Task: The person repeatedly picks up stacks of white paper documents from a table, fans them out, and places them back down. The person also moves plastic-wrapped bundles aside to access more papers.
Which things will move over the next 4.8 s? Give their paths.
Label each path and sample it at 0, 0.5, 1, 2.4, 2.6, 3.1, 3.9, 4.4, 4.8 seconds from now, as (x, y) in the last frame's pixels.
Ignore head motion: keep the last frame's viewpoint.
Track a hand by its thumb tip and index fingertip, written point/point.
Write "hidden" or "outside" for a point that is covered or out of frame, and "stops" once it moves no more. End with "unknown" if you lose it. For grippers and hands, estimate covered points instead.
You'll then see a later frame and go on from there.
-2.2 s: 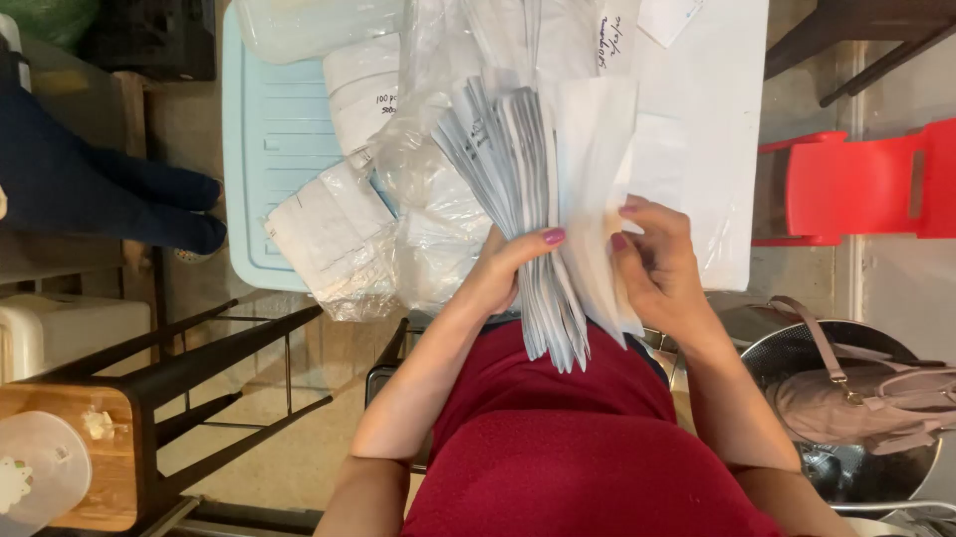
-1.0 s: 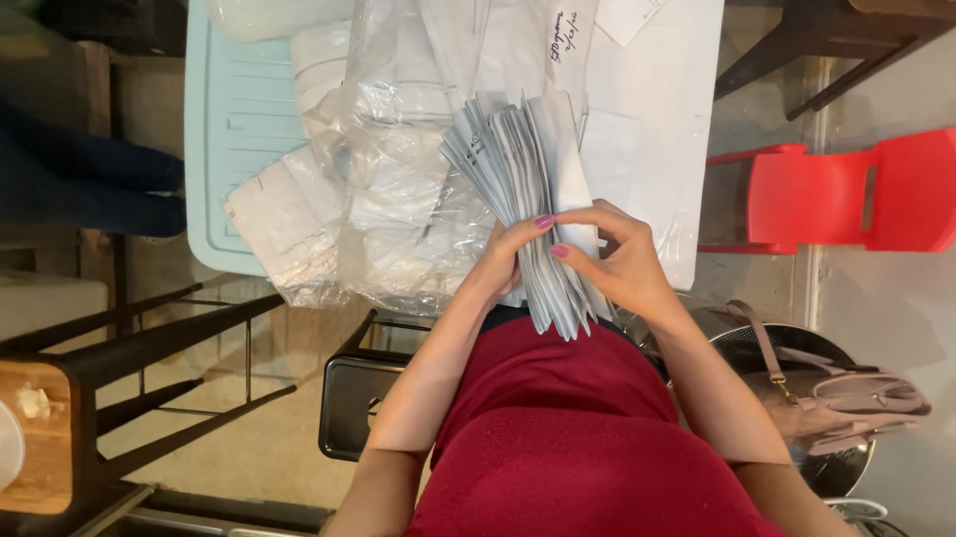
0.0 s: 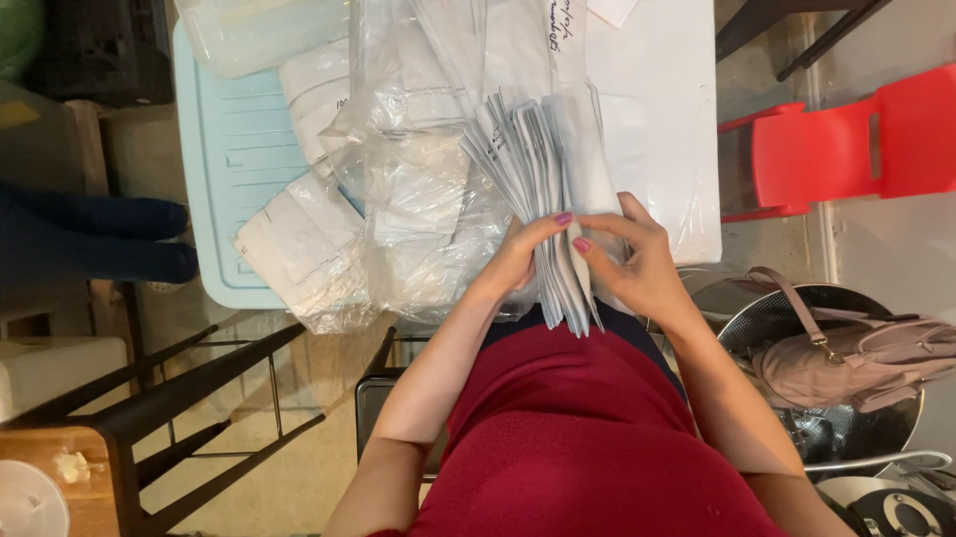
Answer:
stack of white paper pouches: (556, 206) (567, 206) (585, 195) (655, 152) (655, 150) (645, 147) (648, 153) (656, 160) (648, 162)
left hand: (564, 224)/(559, 200) (574, 221)/(566, 198) (593, 204)/(578, 186) (661, 168)/(636, 155) (657, 160)/(633, 148) (649, 151)/(630, 142) (666, 157)/(648, 148) (665, 153)/(628, 141) (655, 170)/(626, 156)
right hand: (578, 241)/(572, 226) (593, 232)/(570, 218) (635, 210)/(615, 217) (686, 197)/(678, 168) (688, 183)/(676, 163) (701, 157)/(669, 123) (683, 166)/(672, 133) (659, 197)/(655, 168) (694, 172)/(664, 159)

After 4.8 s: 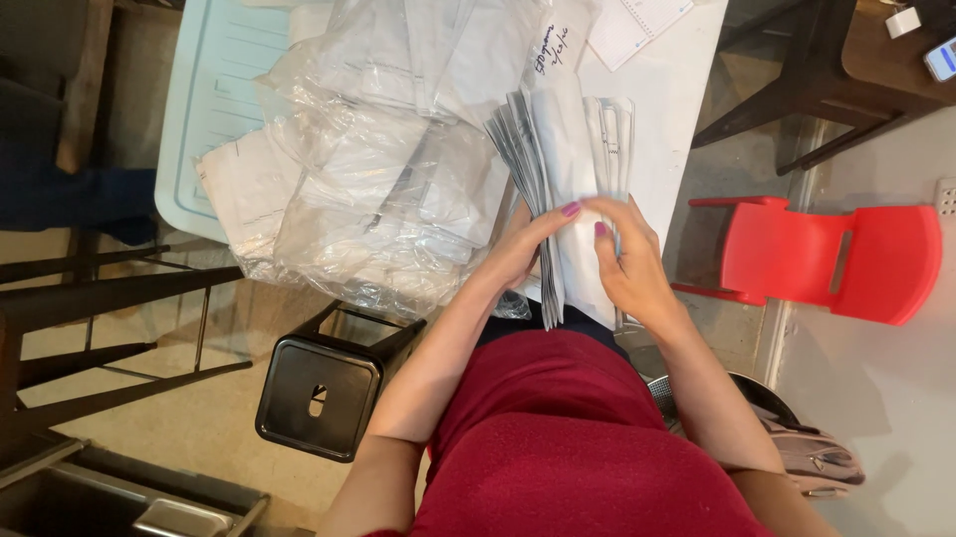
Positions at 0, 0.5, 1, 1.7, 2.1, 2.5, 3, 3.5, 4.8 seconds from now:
stack of white paper pouches: (571, 203) (583, 213) (595, 216) (589, 216) (634, 228) (638, 232) (628, 235) (625, 228) (644, 178)
stack of white paper pouches: hidden hidden hidden hidden (547, 237) (529, 229) (531, 234) (540, 234) (573, 108)
left hand: (575, 212)/(564, 193) (576, 208)/(560, 188) (583, 207)/(564, 191) (567, 208)/(554, 192) (588, 222)/(574, 207) (564, 224)/(551, 199) (566, 229)/(552, 201) (580, 230)/(557, 198) (477, 18)/outside
right hand: (603, 225)/(579, 204) (567, 247)/(567, 228) (605, 240)/(574, 221) (576, 249)/(570, 223) (624, 229)/(644, 194) (631, 236)/(658, 215) (630, 225)/(678, 219) (651, 217)/(683, 196) (582, 115)/(583, 106)

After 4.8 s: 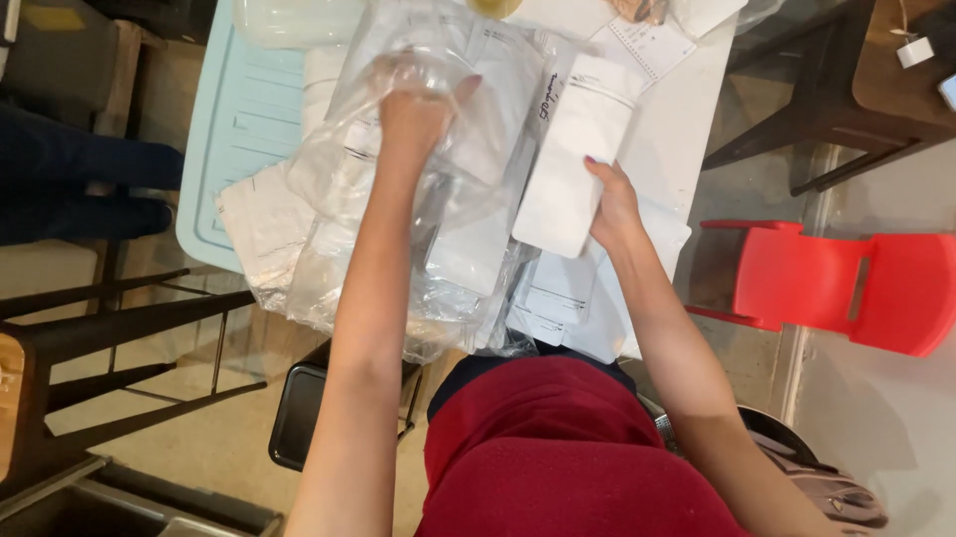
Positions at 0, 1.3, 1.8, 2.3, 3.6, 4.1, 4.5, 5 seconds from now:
stack of white paper pouches: (475, 107) (355, 261) (539, 255) (575, 272) stops
stack of white paper pouches: (577, 155) (541, 167) hidden hidden hidden hidden hidden hidden
left hand: (480, 76)/(402, 47) (334, 304)/(316, 249) (535, 318)/(470, 245) (633, 323)/(553, 231) (592, 317)/(597, 256) (583, 321)/(590, 271) (571, 301)/(577, 267) (583, 306)/(582, 260)
right hand: (584, 163)/(586, 152) (548, 165)/(543, 152) (615, 207)/(582, 189) (559, 325)/(591, 250) (577, 290)/(617, 228) (604, 261)/(606, 241) (639, 262)/(677, 215) (598, 269)/(625, 229)

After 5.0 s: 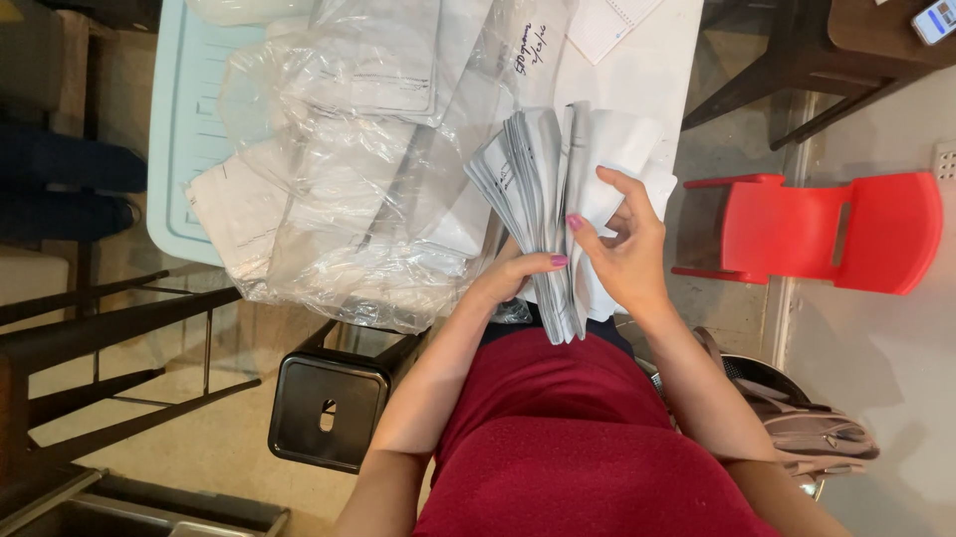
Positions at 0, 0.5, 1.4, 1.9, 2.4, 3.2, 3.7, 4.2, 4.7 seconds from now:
stack of white paper pouches: (556, 221) (561, 216) (570, 214) (566, 212) (570, 214) (572, 216) (576, 219) (581, 225) (590, 229)
left hand: (570, 259)/(566, 214) (576, 260)/(557, 196) (578, 269)/(543, 178) (571, 259)/(541, 180) (579, 267)/(536, 183) (563, 265)/(534, 192) (574, 262)/(547, 195) (578, 266)/(560, 204) (588, 270)/(571, 202)
right hand: (583, 220)/(607, 175) (596, 216)/(617, 169) (596, 203)/(585, 229) (609, 197)/(636, 169) (585, 199)/(568, 186) (608, 203)/(625, 153) (596, 201)/(576, 216) (603, 215)/(574, 198) (606, 217)/(587, 222)

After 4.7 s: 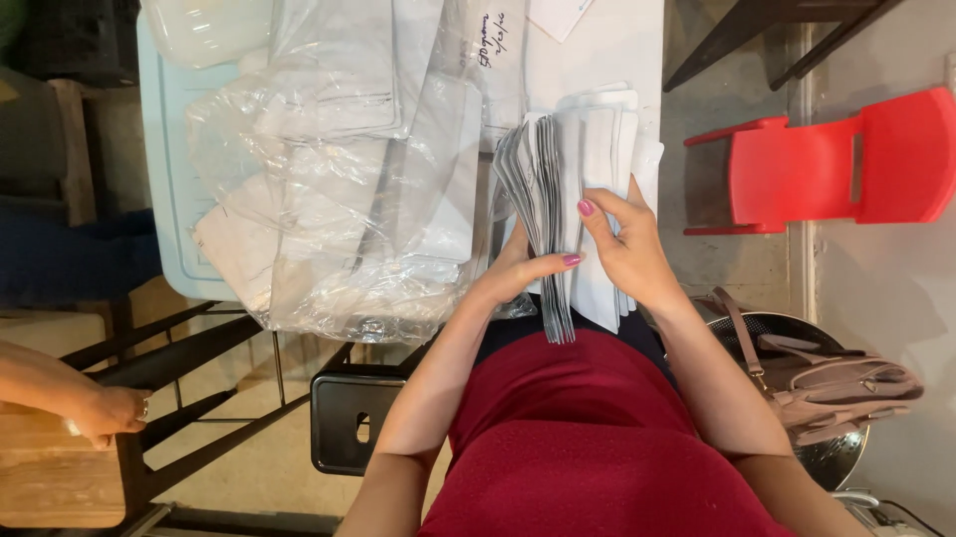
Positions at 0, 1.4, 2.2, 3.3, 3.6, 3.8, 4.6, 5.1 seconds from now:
stack of white paper pouches: (575, 216) (725, 139) (647, 148) (640, 98) outside (544, 15) outside outside
stack of white paper pouches: hidden hidden hidden (561, 196) (535, 215) (546, 213) (537, 109) (572, 120)
clear plastic bag: (321, 87) (321, 87) (321, 87) (321, 87) (321, 87) (321, 87) (321, 87) (341, 110)
left hand: (578, 258)/(554, 190) (704, 187)/(645, 147) (654, 183)/(599, 138) (591, 179)/(575, 159) (564, 208)/(540, 181) (575, 204)/(553, 180) (608, 162)/(487, 139) (332, 141)/(349, 158)
right hand: (588, 202)/(570, 210) (724, 111)/(725, 55) (648, 129)/(615, 131) (624, 95)/(623, 80) outside (534, 11)/outside (543, 171)/(516, 129) (566, 104)/(542, 106)

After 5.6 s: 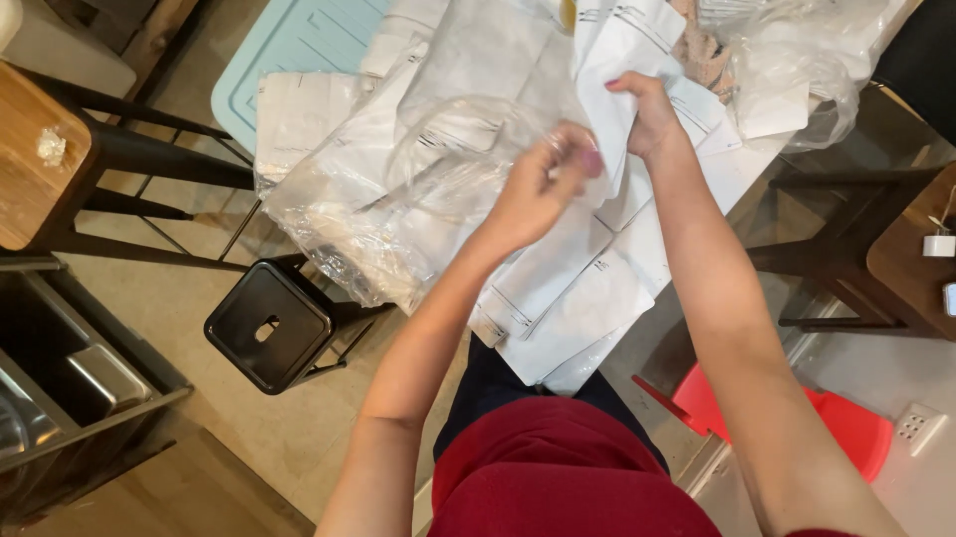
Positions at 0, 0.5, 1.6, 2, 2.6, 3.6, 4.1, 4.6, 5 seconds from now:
stack of white paper pouches: (620, 82) (664, 142) (516, 103) (507, 86) (497, 61) (538, 231) (662, 343) (699, 340) (681, 256)
clear plastic bag: (478, 119) (492, 113) (506, 112) (514, 120) (519, 110) (548, 133) (680, 84) (762, 53) (757, 44)
left hand: (587, 154)/(592, 158) (471, 162)/(491, 151) (473, 168)/(484, 152) (437, 44)/(407, 23) (453, 47)/(429, 58) (452, 18)/(475, 37) unknown
right hand: (610, 87)/(593, 81) (655, 155)/(659, 150) (507, 90)/(558, 74) (512, 85)/(563, 79) (486, 52)/(526, 47) (560, 223)/(554, 220) (644, 343)/(621, 316) (717, 344)/(691, 336) (669, 265)/(678, 239)

